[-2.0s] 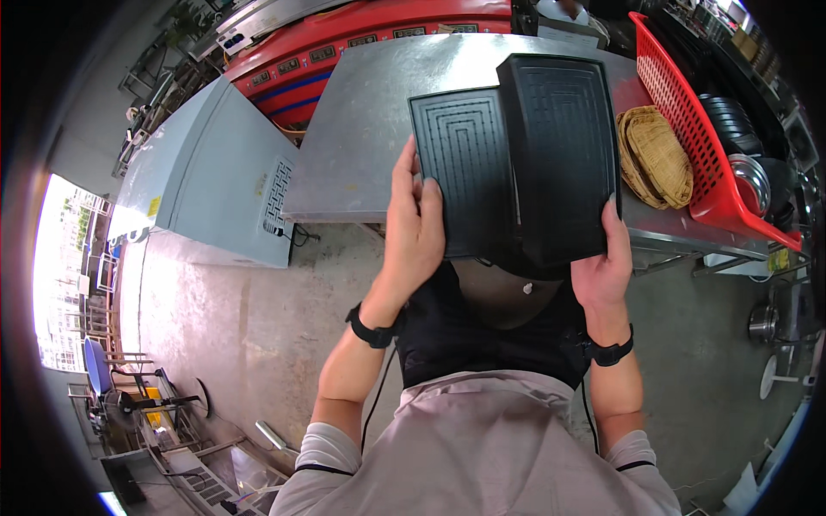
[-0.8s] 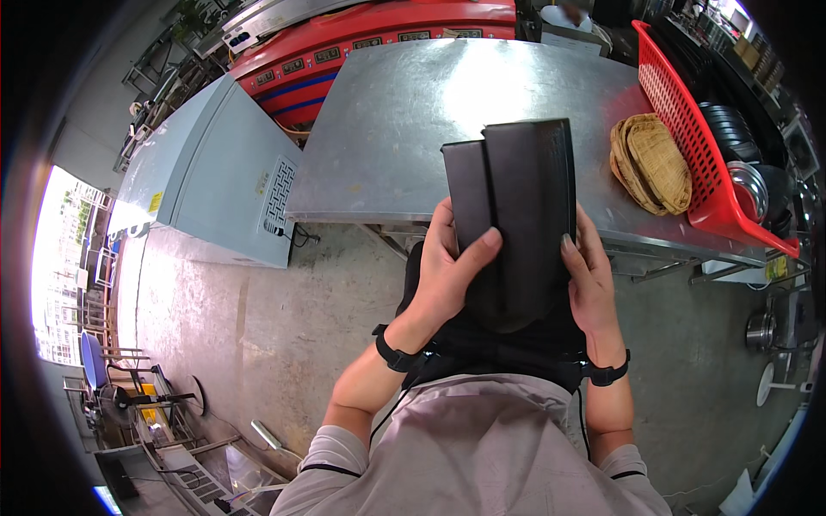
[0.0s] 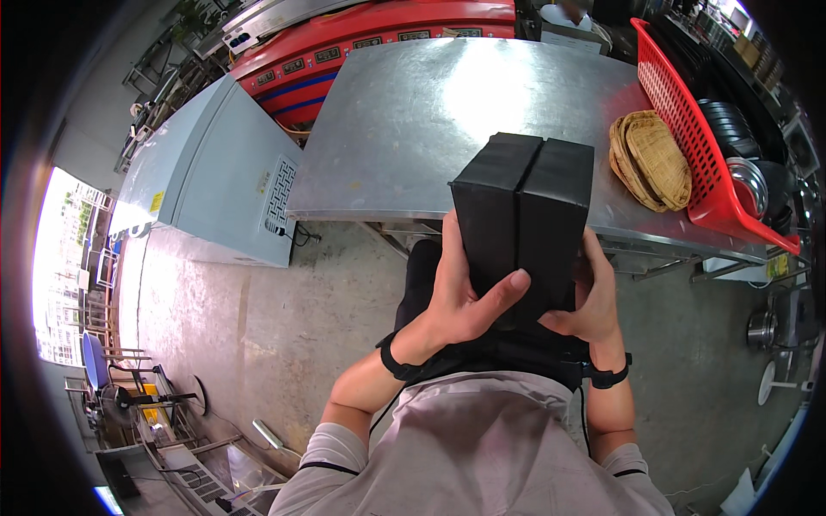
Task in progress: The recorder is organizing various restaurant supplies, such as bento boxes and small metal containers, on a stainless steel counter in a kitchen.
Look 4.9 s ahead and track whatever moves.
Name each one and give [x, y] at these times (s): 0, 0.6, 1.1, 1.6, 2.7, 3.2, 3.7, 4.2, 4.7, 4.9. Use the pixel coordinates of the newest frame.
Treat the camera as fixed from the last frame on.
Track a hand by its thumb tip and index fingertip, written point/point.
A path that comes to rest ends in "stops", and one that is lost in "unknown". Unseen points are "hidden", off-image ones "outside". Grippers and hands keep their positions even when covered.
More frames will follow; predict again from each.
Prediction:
black rectangular lidded box: [489, 219] [579, 301] [540, 330] [536, 342] [534, 320] [616, 288] [599, 314] [597, 312] [475, 215] [421, 270]
black rectangular lidded box: [552, 226] [556, 242] [539, 265] [537, 278] [531, 258] [594, 231] [587, 257] [584, 251] [538, 217] [458, 211]
left hand: [537, 289]/[485, 199] [520, 378]/[482, 191] [517, 361]/[501, 213] [511, 363]/[500, 224] [516, 347]/[494, 209] [539, 362]/[486, 195] [537, 362]/[519, 232] [533, 352]/[510, 229] [425, 271]/[467, 223] [467, 282]/[471, 230]
right hand: [532, 323]/[557, 213] [541, 324]/[559, 255] [527, 317]/[567, 233] [530, 346]/[568, 228] [521, 354]/[555, 232] [635, 295]/[603, 247] [622, 248]/[591, 203] [585, 295]/[579, 224] [513, 316]/[567, 200] [487, 331]/[545, 213]

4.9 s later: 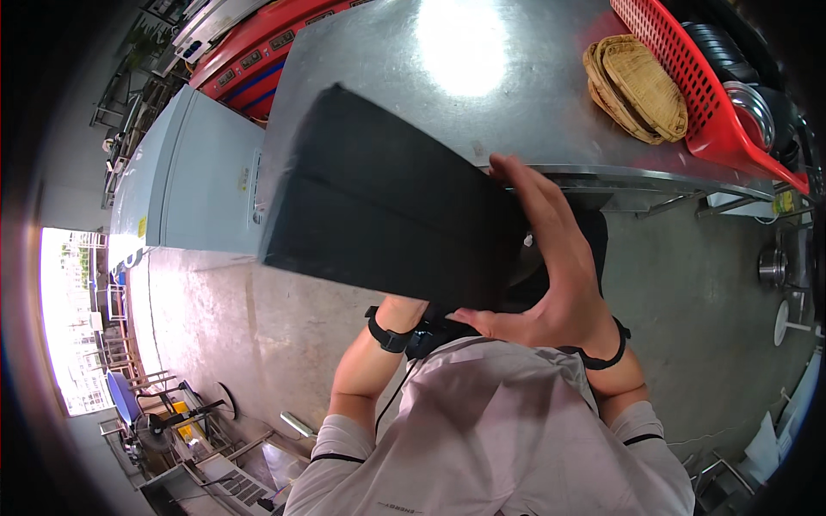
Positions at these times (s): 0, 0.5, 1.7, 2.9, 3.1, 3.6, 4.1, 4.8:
black rectangular lidded box: [385, 245] [377, 266] [374, 102] [551, 29] stops
black rectangular lidded box: [407, 174] [389, 188] [359, 78] outside stops
left hand: [444, 247]/[443, 189] [454, 239]/[423, 167] [335, 75]/[369, 90] outside [441, 34]/[428, 16] [379, 107]/[382, 107] [389, 113]/[389, 115] [395, 124]/[395, 122]
right hand: [467, 302]/[509, 159] [470, 304]/[495, 181] [516, 127]/[531, 107] [499, 132]/[512, 122] [502, 133]/[514, 123] [554, 140]/[569, 146] unknown

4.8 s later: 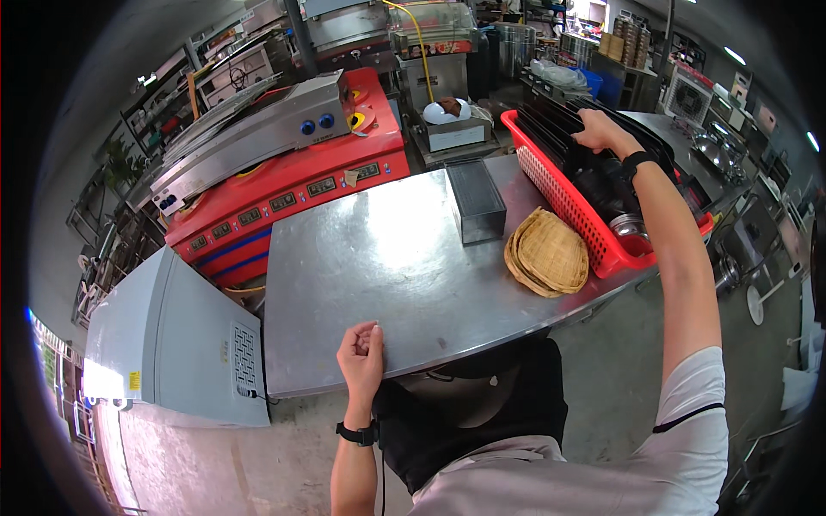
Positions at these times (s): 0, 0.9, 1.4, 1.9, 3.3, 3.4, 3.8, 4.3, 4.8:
black ridged rectangular plate: hidden [481, 145] [340, 369] [375, 325] [409, 294] [413, 294] [398, 306] [364, 335] [364, 335]
black ridged rectangular plate: hidden hidden hidden [372, 329] [385, 315] [370, 321] [318, 321] stops
left hand: [376, 328]/[374, 325] [375, 317]/[385, 304] [345, 332]/[361, 321] [355, 319]/[360, 319] [365, 312]/[358, 312] [345, 317]/[341, 315] [295, 326]/[298, 317] [297, 329]/[297, 314] [289, 331]/[292, 316]
right hand: [571, 133]/[581, 125] [539, 158]/[533, 150] [402, 345]/[404, 328] [427, 299]/[425, 298] [450, 282]/[449, 278] [450, 280]/[453, 275] [435, 286]/[441, 280] [333, 324]/[352, 306] [330, 315]/[334, 298]

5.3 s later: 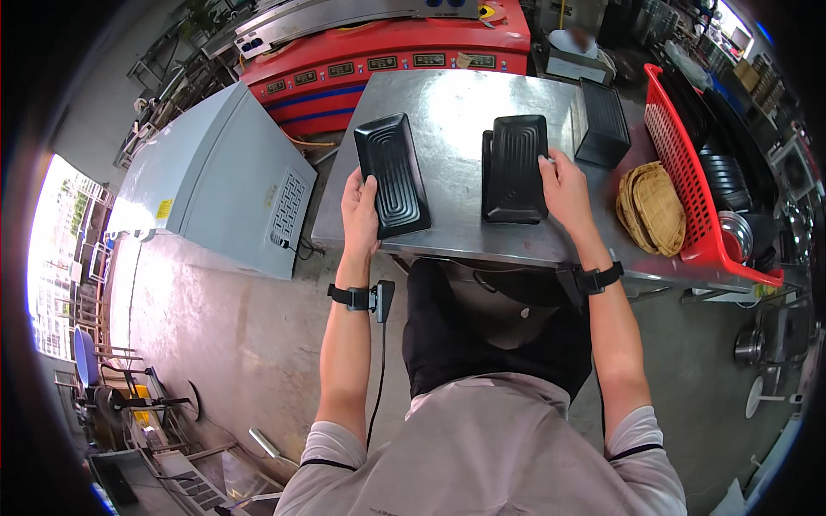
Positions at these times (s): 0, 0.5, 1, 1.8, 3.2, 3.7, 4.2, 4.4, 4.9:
black ridged rectangular plate: [392, 175] [393, 176] [480, 157] [502, 173] [487, 186] [479, 183] stops
left hand: [371, 177]/[372, 164] [373, 176]/[381, 169] [459, 146]/[469, 147] [480, 157]/[471, 147] [514, 242]/[491, 203] [411, 180]/[381, 159] [411, 185]/[384, 162] [411, 186]/[386, 164] [413, 187]/[399, 169]
right hand: [540, 157]/[544, 151] [530, 167]/[535, 162] [537, 170]/[537, 173] [521, 187]/[538, 170] [527, 182]/[522, 172] [622, 49]/[629, 41] [685, 111]/[701, 109] stops

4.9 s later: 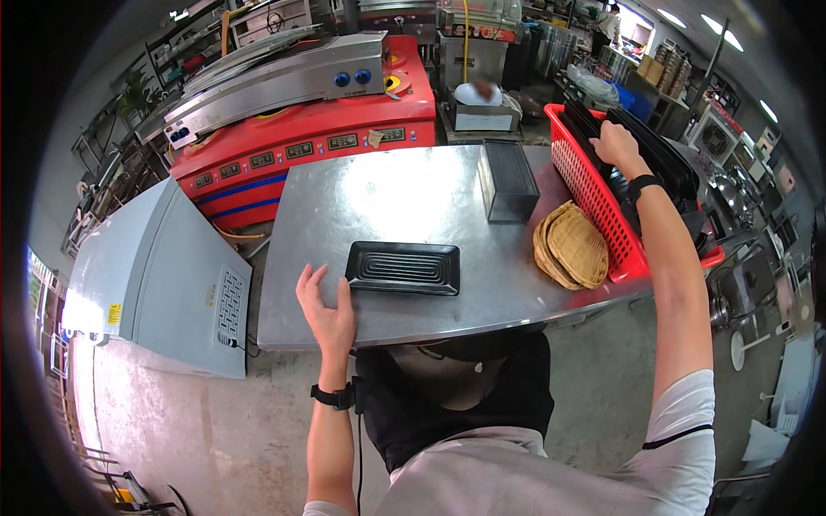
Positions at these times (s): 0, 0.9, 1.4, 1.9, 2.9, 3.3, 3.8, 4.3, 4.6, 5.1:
black ridged rectangular plate: hidden [509, 197] [399, 349] [394, 357] [408, 258] [401, 265] [394, 264] [402, 270] [402, 270] hidden
black ridged rectangular plate: hidden hidden hidden hidden [361, 376] [360, 379] [365, 379] [368, 371] [372, 363] [403, 256]
black ridged rectangular plate: hidden hidden hidden hidden [359, 401] [357, 403] [359, 403] [365, 394] [365, 389] [358, 378]
left hand: [342, 283]/[325, 267] [356, 294]/[345, 274] [381, 352]/[412, 312] [361, 357]/[398, 329] [341, 381]/[349, 333] [335, 387]/[343, 342] [340, 387]/[345, 341] [344, 376]/[350, 333] [333, 367]/[358, 341] [334, 372]/[353, 336]
right hand: [592, 141]/[606, 136] [557, 209]/[543, 195] [435, 337]/[436, 329] [438, 330]/[443, 329] [434, 231]/[439, 231] [413, 249]/[421, 231] [417, 297]/[412, 235] [394, 363]/[398, 338] [395, 344]/[402, 336] [414, 229]/[422, 231]

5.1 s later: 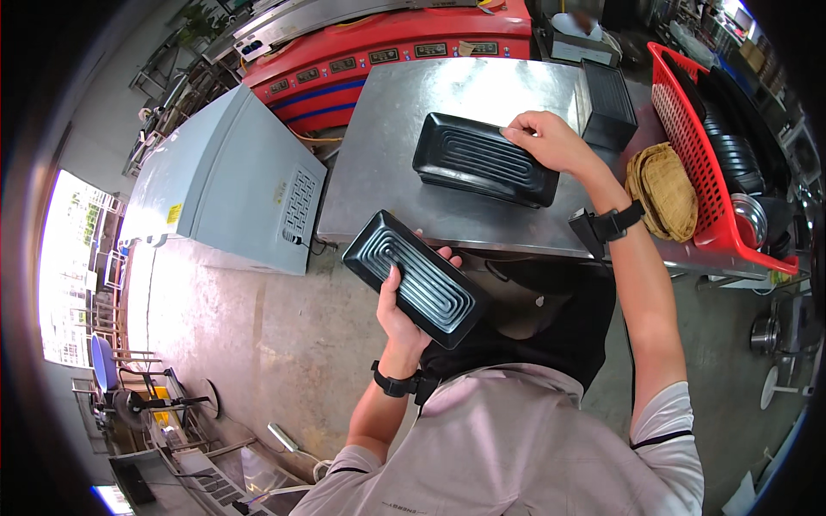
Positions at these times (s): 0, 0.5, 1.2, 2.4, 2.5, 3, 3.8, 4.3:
black ridged rectangular plate: [416, 279] [411, 280] [417, 275] [461, 173] [474, 148] [480, 163] stops
left hand: [391, 267]/[420, 233] [388, 269]/[417, 235] [385, 264]/[417, 232] [403, 174]/[417, 149] [421, 138]/[412, 121] [421, 157]/[420, 148] stops
right hand: [502, 132]/[510, 137] [495, 141]/[503, 142] [497, 204]/[499, 181] [495, 246]/[516, 145] [513, 202]/[526, 109] [516, 203]/[516, 127] [511, 209]/[513, 134] [507, 178]/[523, 100]

